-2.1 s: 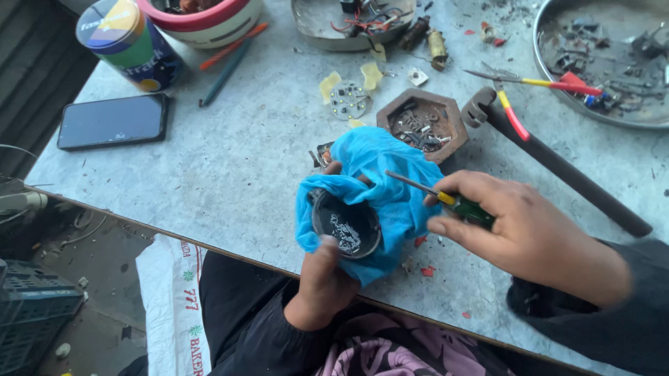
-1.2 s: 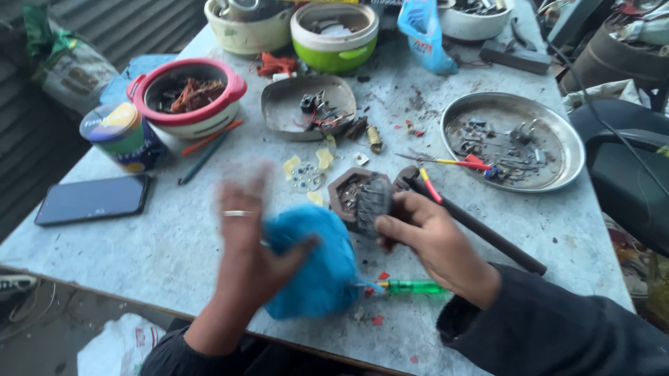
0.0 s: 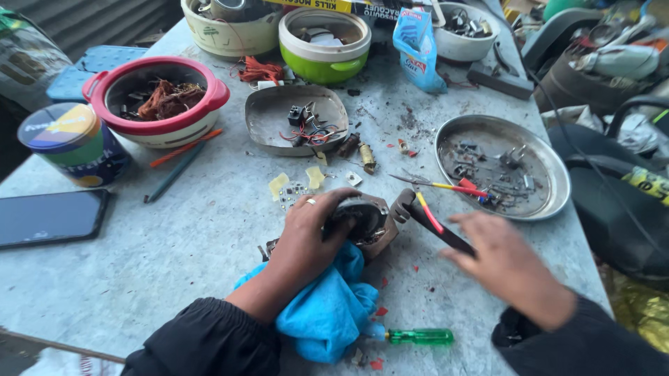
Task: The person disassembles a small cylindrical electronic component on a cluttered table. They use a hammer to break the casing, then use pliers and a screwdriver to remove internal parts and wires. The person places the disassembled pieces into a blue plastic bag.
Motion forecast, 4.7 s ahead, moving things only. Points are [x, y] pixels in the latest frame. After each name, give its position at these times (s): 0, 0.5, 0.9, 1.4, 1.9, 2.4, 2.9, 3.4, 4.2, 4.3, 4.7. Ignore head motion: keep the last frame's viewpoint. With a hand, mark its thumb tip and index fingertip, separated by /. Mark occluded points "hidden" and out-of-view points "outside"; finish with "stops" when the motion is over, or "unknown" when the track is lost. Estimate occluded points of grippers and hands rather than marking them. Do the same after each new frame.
round black plastic casing: [355, 219] [359, 220] [357, 223] [358, 218] [349, 210] [356, 215] [358, 212] [351, 211] [348, 203] [351, 205] [355, 212]
claw hammer: [450, 238] [447, 209] [436, 216] [526, 219] [419, 224] [473, 215] [550, 218] [429, 215] [419, 228] [431, 228] [456, 232]
left hand: [349, 223]/[352, 190] [350, 223]/[345, 191] [346, 225]/[348, 193] [348, 223]/[346, 192] [348, 221]/[350, 193] [348, 218]/[344, 186] [349, 218]/[345, 190] [343, 214]/[336, 191] [357, 215]/[346, 187] [358, 216]/[349, 191] [357, 221]/[349, 192]
right hand: [439, 252]/[448, 211] [460, 236]/[447, 213] [444, 244]/[447, 213] [482, 243]/[482, 225] [430, 265]/[423, 253] [480, 252]/[483, 224] [468, 252]/[468, 228] [439, 241]/[441, 210] [429, 264]/[429, 225] [438, 261]/[437, 230] [438, 263]/[435, 256]

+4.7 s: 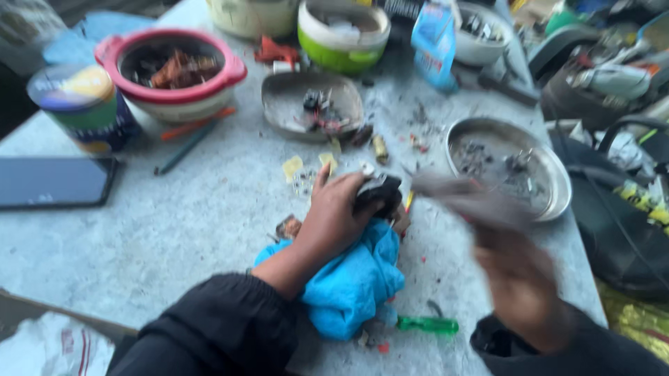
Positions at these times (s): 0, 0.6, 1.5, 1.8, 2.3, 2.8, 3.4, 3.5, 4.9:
round black plastic casing: [378, 196] [372, 190] [379, 191] [377, 190] [374, 193] [366, 187] [376, 195] [377, 193] [370, 196]
claw hammer: [483, 219] [429, 211] [539, 218] [542, 206] [431, 203] [502, 173] [579, 189] [458, 190] [496, 191]
left hand: [380, 205]/[373, 176] [381, 202]/[376, 175] [378, 203]/[375, 177] [377, 201]/[374, 175] [376, 206]/[373, 179] [368, 191]/[356, 169] [373, 201]/[365, 174] [374, 201]/[366, 172] [369, 206]/[361, 181]
right hand: [468, 247]/[468, 239] [442, 254]/[437, 225] [487, 234]/[502, 195] [503, 224]/[516, 185] [438, 250]/[427, 215] [494, 221]/[499, 176] [520, 222]/[509, 203] [477, 221]/[472, 211] [476, 225]/[487, 188]

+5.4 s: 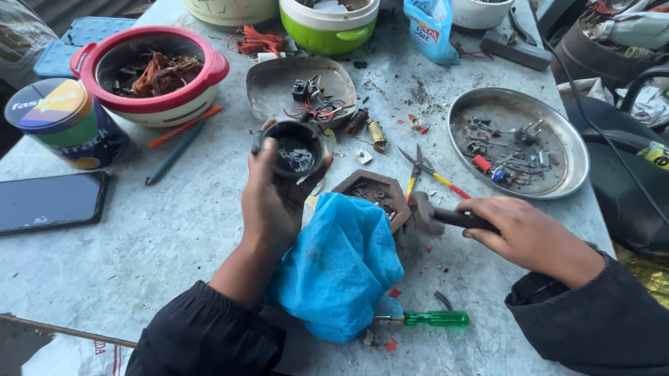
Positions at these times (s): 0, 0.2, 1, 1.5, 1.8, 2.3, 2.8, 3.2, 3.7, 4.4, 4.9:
round black plastic casing: [292, 150] [297, 139] [316, 170] [363, 214] [343, 210] [342, 207] [345, 207] [341, 189] [341, 191] [316, 181] [320, 168]
claw hammer: [460, 218] [462, 226] [498, 239] stops
red and yellow pliers: [425, 174] [425, 174] [483, 161] [411, 208] [400, 215] [418, 186] [419, 187] [407, 195] [409, 210] [430, 166] [420, 166]
left hand: [270, 147]/[274, 122] [261, 137]/[274, 106] [322, 172]/[328, 124] [364, 216]/[385, 182] [316, 187]/[371, 181] [328, 204]/[367, 161] [339, 204]/[363, 166] [383, 212]/[345, 155] [380, 212]/[337, 151] [257, 148]/[335, 149] [336, 187]/[306, 138]
right hand: [468, 237]/[457, 206] [464, 232]/[459, 212] [456, 172]/[458, 151] [400, 243]/[420, 182] [398, 288]/[376, 181] [439, 215]/[441, 163] [435, 207]/[437, 165] [423, 227]/[431, 183] [420, 242]/[418, 202] [432, 207]/[444, 150] [426, 202]/[438, 154]

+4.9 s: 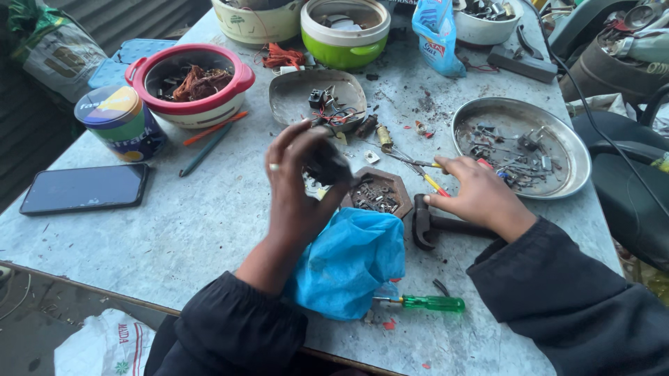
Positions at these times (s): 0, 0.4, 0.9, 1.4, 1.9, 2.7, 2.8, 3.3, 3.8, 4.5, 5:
round black plastic casing: [326, 161] [258, 199] [292, 242] [204, 258] [281, 256] [254, 254] [260, 254] [278, 246] [278, 246] [266, 246] [260, 241]
crumpled blue bag: [345, 261] [345, 261] [290, 245] [249, 263] stops
green-handled screwdriver: [419, 303] [419, 303] [387, 245] [381, 334] [384, 252] stops
round white LED circuit board: [314, 186] [314, 186] [314, 186] [314, 186] [314, 186] [326, 200] [344, 220] [357, 243] [350, 249] [389, 196] [362, 256]
left hand: [341, 180]/[314, 134] [271, 198]/[238, 154] [311, 254]/[296, 212] [200, 269]/[175, 222] [281, 258]/[282, 222] [272, 255]/[251, 217] [290, 257]/[269, 217] [336, 269]/[329, 265] [329, 269]/[326, 266] [294, 249]/[256, 217] [333, 279]/[321, 261]
right hand: [430, 202]/[441, 158] [424, 199]/[443, 159] [391, 269]/[392, 251] [373, 324]/[363, 323] [392, 273]/[390, 251] [337, 211]/[331, 201] [358, 242]/[350, 240] [366, 252]/[369, 234] [363, 257]/[361, 243] [401, 201]/[396, 178] [388, 281]/[375, 275]

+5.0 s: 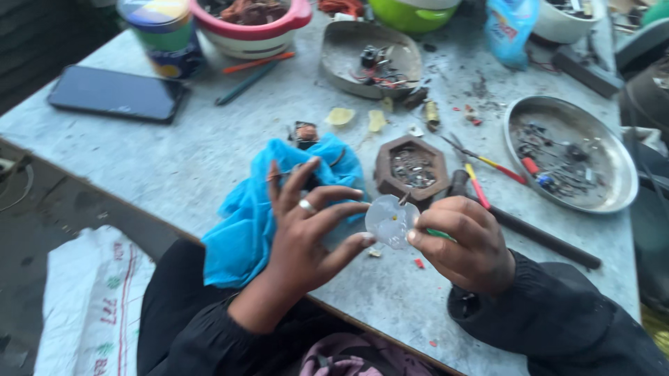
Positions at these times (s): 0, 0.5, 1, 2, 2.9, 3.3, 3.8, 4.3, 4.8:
round black plastic casing: [305, 183] [305, 183] [312, 192] [324, 192] [295, 180] [295, 180] [287, 193] [306, 191] [316, 183]
green-handled screwdriver: [437, 233] [437, 233] [437, 233] [437, 233] [437, 233] [437, 233] [437, 233] [410, 225] [424, 223]
round white LED circuit board: [392, 221] [380, 223] [478, 147] [549, 158] [393, 230] [392, 246] [303, 4] outside outside
left hand: [370, 234]/[361, 214] [354, 220]/[355, 219] [308, 201]/[303, 170] [339, 209]/[310, 148] [357, 232]/[355, 203] [321, 216]/[316, 198] [298, 199]/[281, 164] [309, 199]/[297, 150] [330, 216]/[306, 157]
right hand: [421, 249]/[416, 238] [402, 239]/[390, 222] [508, 155]/[505, 150] [575, 149]/[574, 135] [404, 222]/[398, 203] [395, 229]/[387, 222] outside [429, 236]/[427, 212] [436, 234]/[438, 209]

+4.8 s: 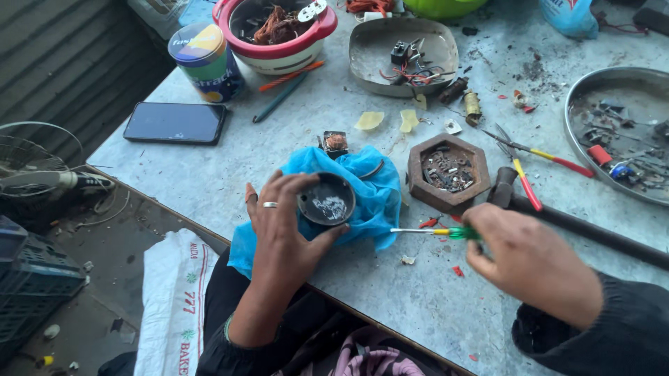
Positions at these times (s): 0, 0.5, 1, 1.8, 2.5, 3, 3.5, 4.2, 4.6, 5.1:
round black plastic casing: [326, 201] [325, 222] [328, 233] [346, 220] [335, 216] [335, 216] [335, 216] [335, 216] [334, 214] [330, 230]
crumpled blue bag: [319, 204] [319, 204] [319, 204] [267, 232] [256, 235] stops
green-handled screwdriver: [454, 233] [466, 242] [432, 279] [431, 258] [411, 274] [431, 265] [432, 251] [442, 244] [462, 259] [462, 259]
red and yellow pliers: [522, 157] [522, 157] [522, 157] [522, 157] [522, 157] [522, 157] [522, 157] [522, 157] [525, 146] [559, 134]
left hand: [346, 232]/[314, 176] [326, 265]/[292, 153] [326, 259]/[315, 172] [370, 221]/[355, 180] [402, 268]/[417, 268] [359, 241]/[370, 234] [356, 238]/[365, 231] [387, 262]/[345, 202] [356, 251]/[314, 181] [367, 259]/[297, 185]
right hand: [466, 246]/[468, 219] [463, 263]/[444, 218] [430, 298]/[410, 269] [437, 269]/[421, 243] [425, 290]/[403, 271] [426, 275]/[420, 251] [431, 265]/[420, 244] [440, 261]/[442, 234] [523, 185]/[554, 126] [538, 153]/[553, 127]

